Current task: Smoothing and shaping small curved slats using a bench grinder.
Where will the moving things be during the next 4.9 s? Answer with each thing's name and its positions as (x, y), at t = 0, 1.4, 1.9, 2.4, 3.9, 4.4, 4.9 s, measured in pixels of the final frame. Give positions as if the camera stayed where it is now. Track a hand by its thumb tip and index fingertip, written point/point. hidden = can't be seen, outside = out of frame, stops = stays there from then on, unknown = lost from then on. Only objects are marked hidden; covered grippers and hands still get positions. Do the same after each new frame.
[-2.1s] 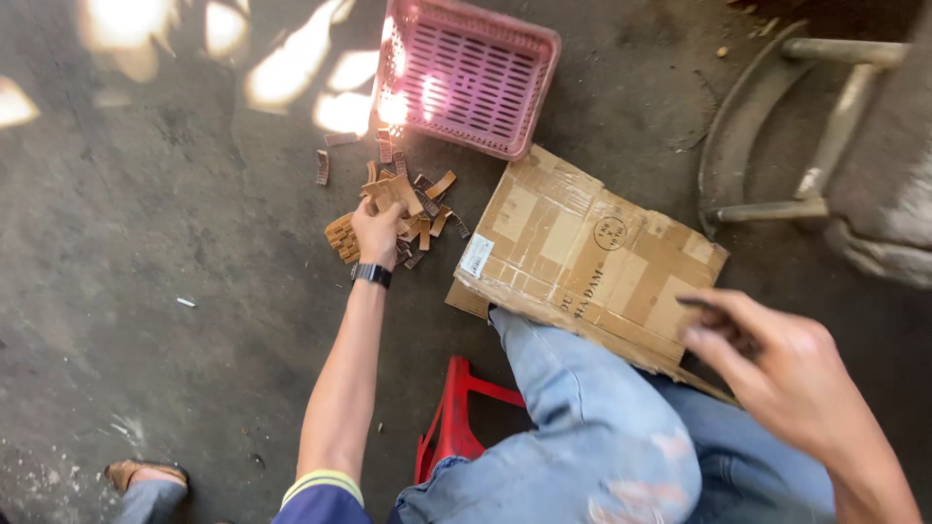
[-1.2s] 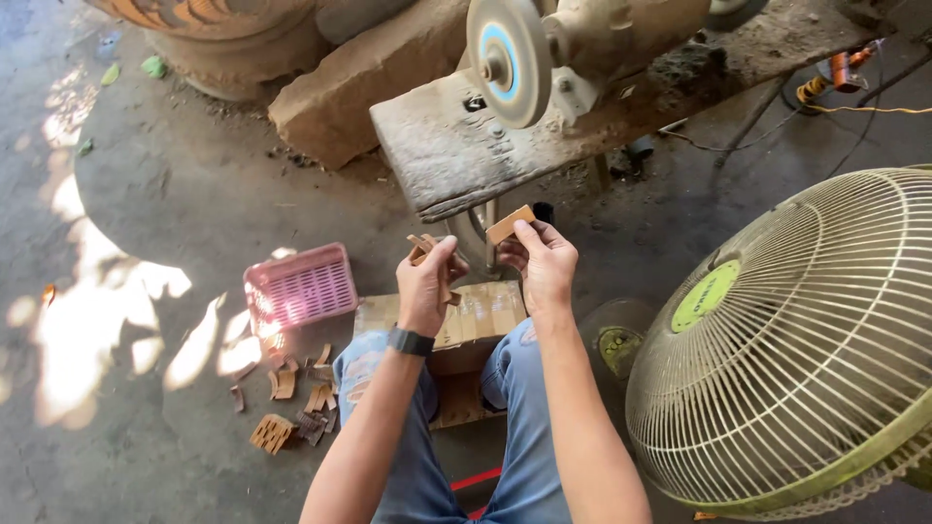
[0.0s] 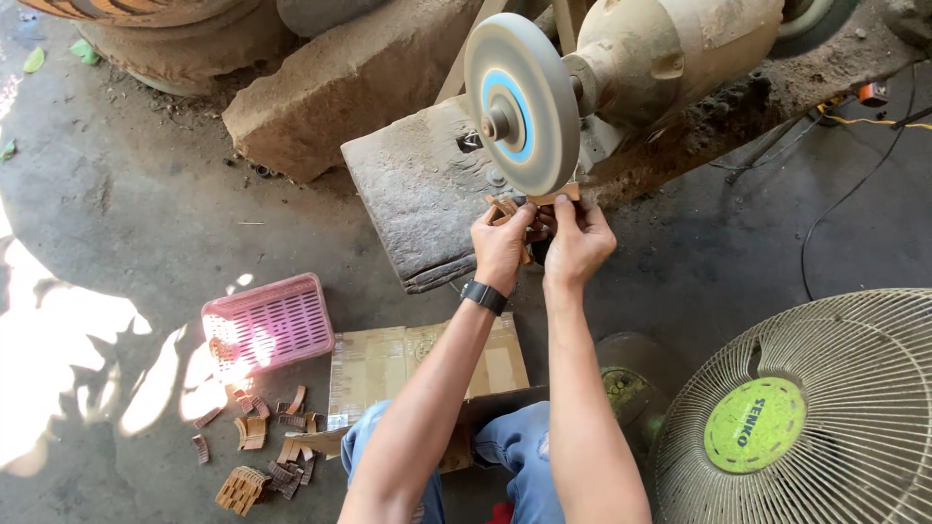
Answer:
bunch of curved wooden slats: (502, 213) (545, 171) (556, 181) (562, 209) (555, 221) (505, 326) (502, 326)
curved wooden slat: (553, 195) (581, 166) (610, 168) (626, 170) (685, 191) (611, 334) (562, 378)
left hand: (528, 205)/(529, 203) (578, 168)/(567, 167) (585, 189)/(575, 187) (576, 180)/(603, 188) (556, 218)/(585, 188) (498, 311)/(527, 274) (448, 296)/(517, 274)
right hand: (562, 196)/(558, 193) (590, 173)/(590, 146) (627, 167)/(612, 156) (641, 169)/(629, 164) (709, 193)/(688, 181) (641, 331)/(607, 303) (528, 379)/(546, 356)

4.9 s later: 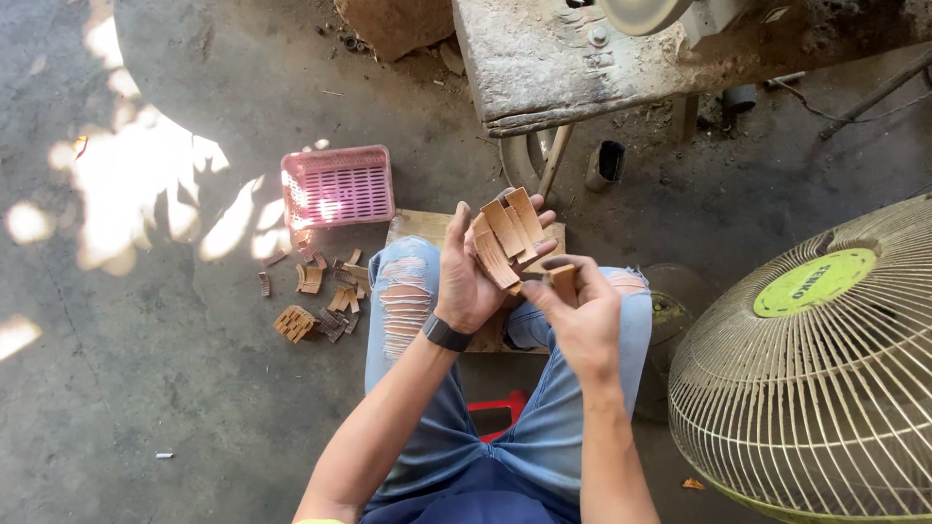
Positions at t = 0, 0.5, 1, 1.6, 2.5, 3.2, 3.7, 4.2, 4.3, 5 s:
bunch of curved wooden slats: (507, 236) (510, 239) (522, 244) (518, 255) (515, 225) (394, 140) (501, 93) (569, 118) (573, 116) (587, 119)
curved wooden slat: (562, 282) (543, 309) (535, 306) (641, 304) (549, 315) (637, 174) (697, 79) (626, 124) (614, 114) (628, 105)
curved wooden slat: hidden (501, 282) (504, 267) (600, 249) (502, 294) hidden hidden hidden hidden hidden
left hand: (459, 203)/(520, 192) (442, 210)/(520, 190) (445, 220)/(537, 205) (433, 216)/(537, 207) (425, 205)/(517, 178) (392, 118)/(399, 113) (501, 61)/(509, 52) (597, 107)/(587, 108) (604, 113)/(592, 112) (613, 110)/(605, 114)
right hand: (530, 282)/(547, 266) (513, 308)/(526, 294) (510, 292)/(533, 277) (608, 276)/(629, 269) (524, 307)/(538, 288) (491, 105)/(512, 86) (751, 62)/(701, 55) (632, 117)/(626, 114) (622, 115)/(619, 114) (639, 106)/(646, 97)

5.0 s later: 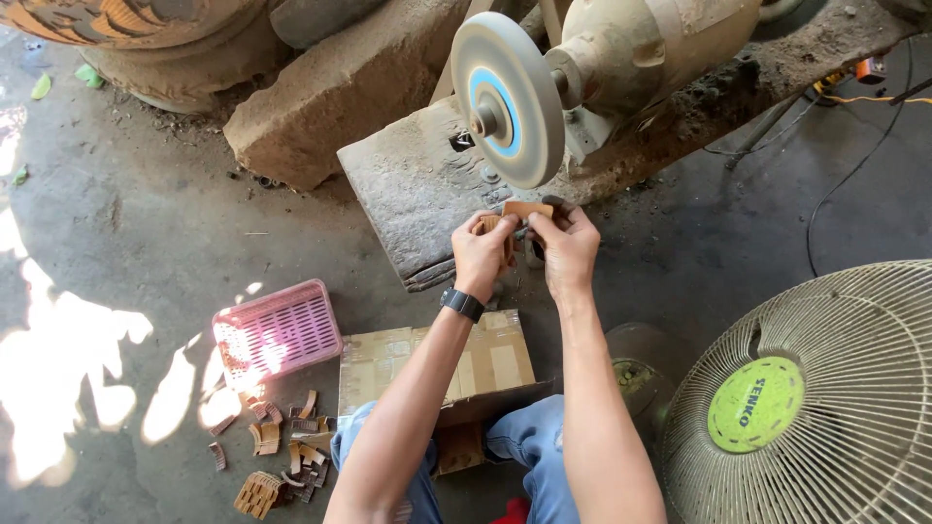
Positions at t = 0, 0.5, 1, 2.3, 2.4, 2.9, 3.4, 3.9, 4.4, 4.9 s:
bunch of curved wooden slats: (492, 229) (485, 224) (495, 225) (490, 231) (491, 236) (489, 256) (482, 237) (505, 230) (479, 229) (487, 231)
curved wooden slat: (527, 210) (507, 200) (515, 209) (522, 204) (523, 209) (535, 233) (551, 217) (576, 216) (546, 211) (545, 212)
curved wooden slat: hidden hidden hidden hidden hidden hidden (507, 201) (540, 198) (508, 204) (511, 204)
left hand: (515, 218)/(509, 218) (505, 208)/(501, 214) (518, 214)/(511, 219) (519, 219)/(507, 225) (518, 227)/(505, 232) (497, 217)/(501, 225) (494, 210)/(495, 215) (523, 210)/(523, 214) (497, 218)/(483, 210) (509, 219)/(496, 223)
right hand: (538, 212)/(542, 199) (528, 200)/(526, 197) (533, 209)/(529, 189) (538, 211)/(529, 199) (539, 207)/(531, 204) (507, 236)/(505, 240) (522, 204)/(521, 205) (550, 197)/(544, 206) (523, 204)/(513, 198) (526, 214)/(517, 200)

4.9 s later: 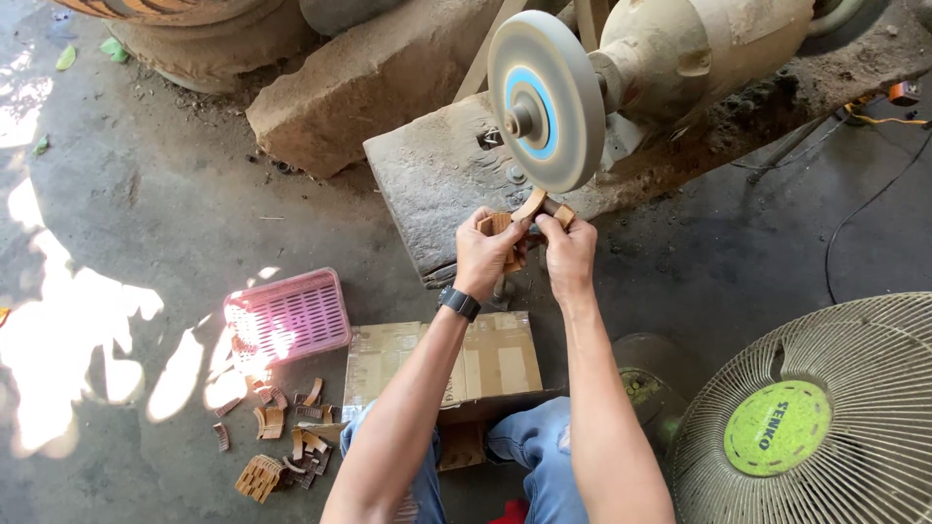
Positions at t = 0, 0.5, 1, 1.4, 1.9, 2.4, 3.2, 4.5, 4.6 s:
bunch of curved wooden slats: (502, 231) (507, 228) (506, 233) (501, 232) (513, 230) (486, 226) (497, 227) (510, 257) (506, 240)
curved wooden slat: (562, 215) (565, 214) (567, 220) (558, 228) (591, 223) (560, 216) (564, 212) (551, 233) (549, 233)
curved wooden slat: hidden hidden hidden (526, 227) (548, 203) (518, 206) (520, 209) hidden hidden
left hand: (526, 220)/(512, 223) (532, 215)/(521, 217) (529, 221)/(514, 224) (524, 223)/(519, 216) (528, 210)/(530, 211) (504, 217)/(495, 200) (521, 215)/(514, 215) (519, 213)/(513, 244) (520, 215)/(516, 239)
right hand: (542, 216)/(534, 202) (545, 214)/(537, 198) (545, 213)/(536, 209) (536, 224)/(534, 219) (558, 206)/(560, 214) (534, 207)/(530, 209) (538, 210)/(532, 202) (520, 238)/(523, 238) (519, 240)/(524, 242)

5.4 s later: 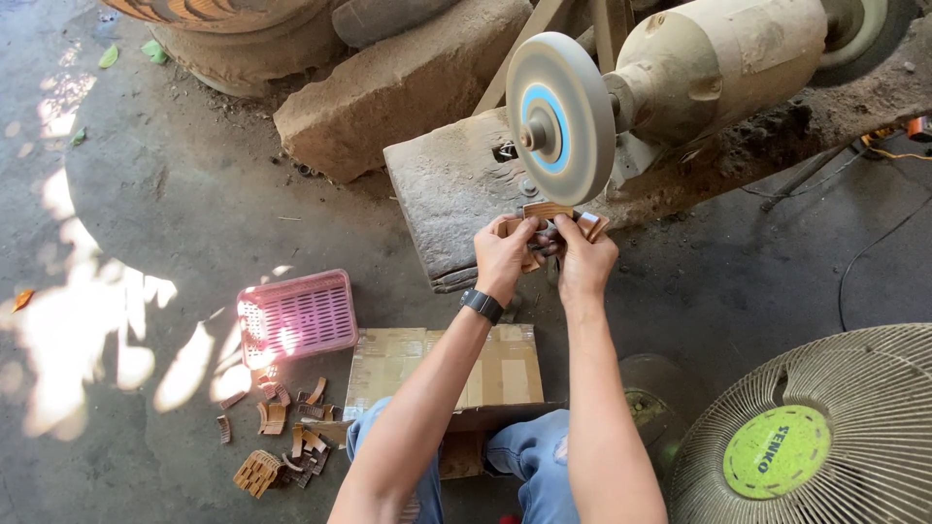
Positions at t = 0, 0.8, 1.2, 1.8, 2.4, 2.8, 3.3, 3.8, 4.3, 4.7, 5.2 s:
bunch of curved wooden slats: (518, 237) (505, 235) (522, 233) (528, 226) (529, 231) (518, 240) (534, 234) (518, 233) (539, 240) (502, 236) (521, 235)
curved wooden slat: (593, 226) (573, 223) (595, 222) (601, 216) (601, 222) (583, 229) (605, 227) (579, 234) (619, 234) (571, 221) (598, 221)
curved wooden slat: (548, 211) (534, 209) (551, 216) (553, 212) (559, 214) (550, 215) (570, 213) hidden hidden hidden hidden
curved wooden slat: hidden hidden hidden hidden hidden hidden hidden hidden (579, 210) (533, 207) (552, 215)
left hand: (535, 220)/(533, 222) (523, 222)/(518, 217) (551, 223)/(542, 225) (558, 215)/(549, 218) (560, 224)/(549, 225) (545, 234)/(532, 236) (563, 229)/(550, 232) (541, 224)/(540, 218) (557, 217)/(559, 221) (520, 221)/(521, 223) (553, 223)/(541, 220)
right hand: (560, 217)/(562, 214) (548, 212)/(549, 212) (568, 219)/(564, 212) (575, 213)/(573, 204) (576, 219)/(573, 211) (561, 233)/(558, 224) (581, 228)/(578, 213) (556, 232)/(556, 235) (591, 216)/(589, 221) (545, 210)/(545, 210) (572, 215)/(566, 209)

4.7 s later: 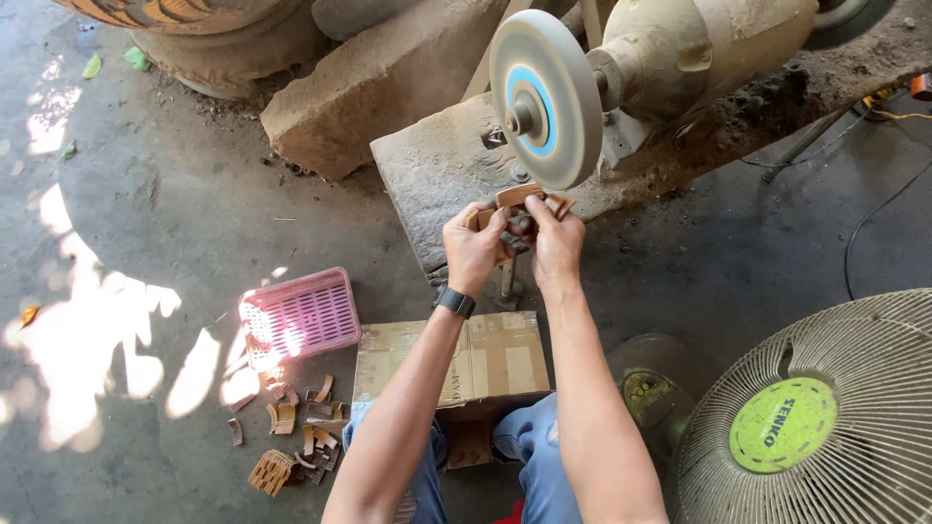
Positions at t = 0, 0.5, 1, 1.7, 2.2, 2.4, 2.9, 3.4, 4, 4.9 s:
bunch of curved wooden slats: (489, 227) (508, 224) (504, 228) (507, 224) (506, 226) (517, 219) (507, 249) (504, 230) (527, 220) (505, 218)
curved wooden slat: (558, 207) (584, 205) (575, 211) (579, 209) (576, 213) (589, 208) (573, 218) (592, 213) (615, 207) (587, 203)
curved wooden slat: (518, 195) (537, 202) (535, 202) (536, 207) (538, 204) (545, 201) hidden hidden hidden hidden
curved wooden slat: hidden hidden hidden hidden hidden hidden hidden (544, 206) (563, 190) (539, 200)
left hand: (506, 210)/(507, 212) (539, 211)/(527, 208) (532, 216)/(520, 223) (538, 211)/(527, 219) (535, 218)/(523, 224) (547, 207)/(536, 214) (509, 203)/(520, 214) (532, 219)/(531, 223) (549, 197)/(550, 200) (539, 207)/(532, 213)
right hand: (531, 198)/(531, 197) (557, 201)/(551, 195) (550, 213)/(546, 209) (553, 209)/(550, 199) (552, 216)/(550, 203) (564, 208)/(562, 195) (543, 218)/(552, 219) (556, 207)/(558, 209) (583, 189)/(581, 192) (554, 202)/(553, 195)

